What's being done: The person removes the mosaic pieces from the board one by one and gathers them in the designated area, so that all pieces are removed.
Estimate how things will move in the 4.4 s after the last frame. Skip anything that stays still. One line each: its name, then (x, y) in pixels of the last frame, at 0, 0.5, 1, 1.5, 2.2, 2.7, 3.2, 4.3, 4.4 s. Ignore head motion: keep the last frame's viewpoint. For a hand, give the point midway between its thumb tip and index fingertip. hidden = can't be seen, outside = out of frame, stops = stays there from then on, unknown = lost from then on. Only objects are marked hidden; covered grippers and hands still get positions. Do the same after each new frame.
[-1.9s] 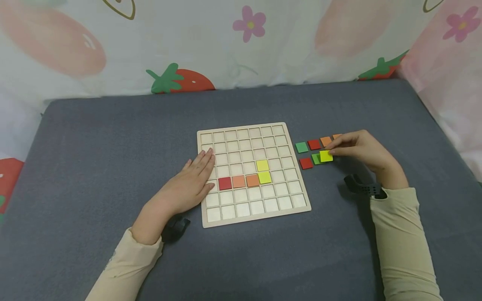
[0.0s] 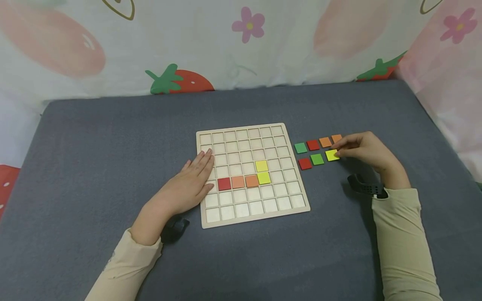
right hand: (325, 151) (326, 150) (320, 148) (298, 152) (274, 158) (264, 161) (259, 162) stops

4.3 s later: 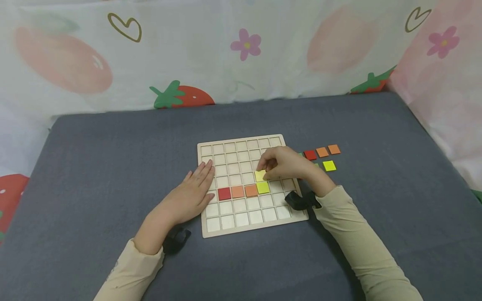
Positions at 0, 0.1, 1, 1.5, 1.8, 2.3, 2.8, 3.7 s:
pale yellow square tile: (261, 176) (260, 176) (261, 177) (261, 177) (265, 173) (276, 164) (288, 158) (306, 158)
right hand: (257, 173) (257, 173) (258, 174) (258, 172) (262, 168) (272, 160) (284, 154) (299, 154)

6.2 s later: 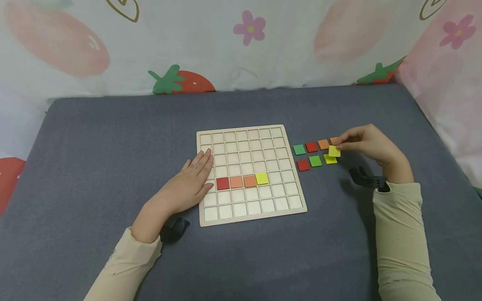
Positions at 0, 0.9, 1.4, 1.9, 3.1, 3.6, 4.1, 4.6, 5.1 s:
right hand: (326, 146) (332, 149) (333, 149) (333, 150) (333, 148) (330, 145) (315, 146) (284, 157) (255, 169)

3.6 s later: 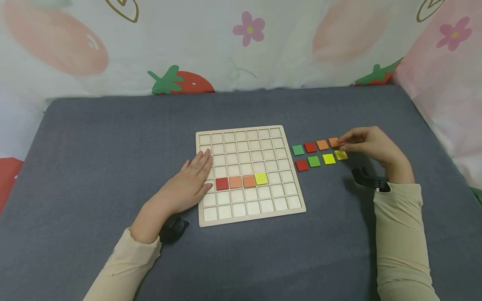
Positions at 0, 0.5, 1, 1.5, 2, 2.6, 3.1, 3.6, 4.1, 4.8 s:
right hand: (329, 145) (314, 146) (283, 157) (254, 169) (234, 174) (223, 178) stops

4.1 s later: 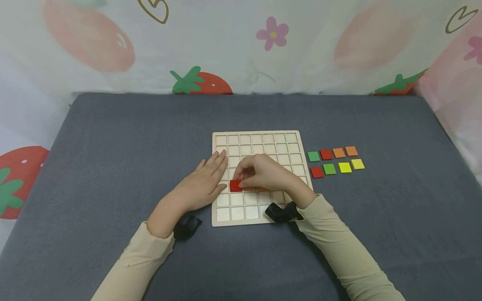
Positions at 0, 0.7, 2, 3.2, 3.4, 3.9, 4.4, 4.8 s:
red square tile: (236, 186) (236, 187) (259, 185) (272, 185) (276, 185) (286, 187) (296, 187) (307, 189)
right hand: (235, 181) (235, 180) (257, 178) (271, 179) (274, 179) (283, 180) (292, 182) (303, 183)

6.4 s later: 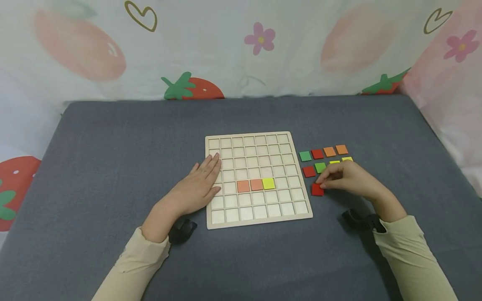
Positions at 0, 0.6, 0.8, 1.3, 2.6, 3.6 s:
right hand: (311, 183) (309, 183) (309, 183) (310, 182) (287, 180) (261, 180)

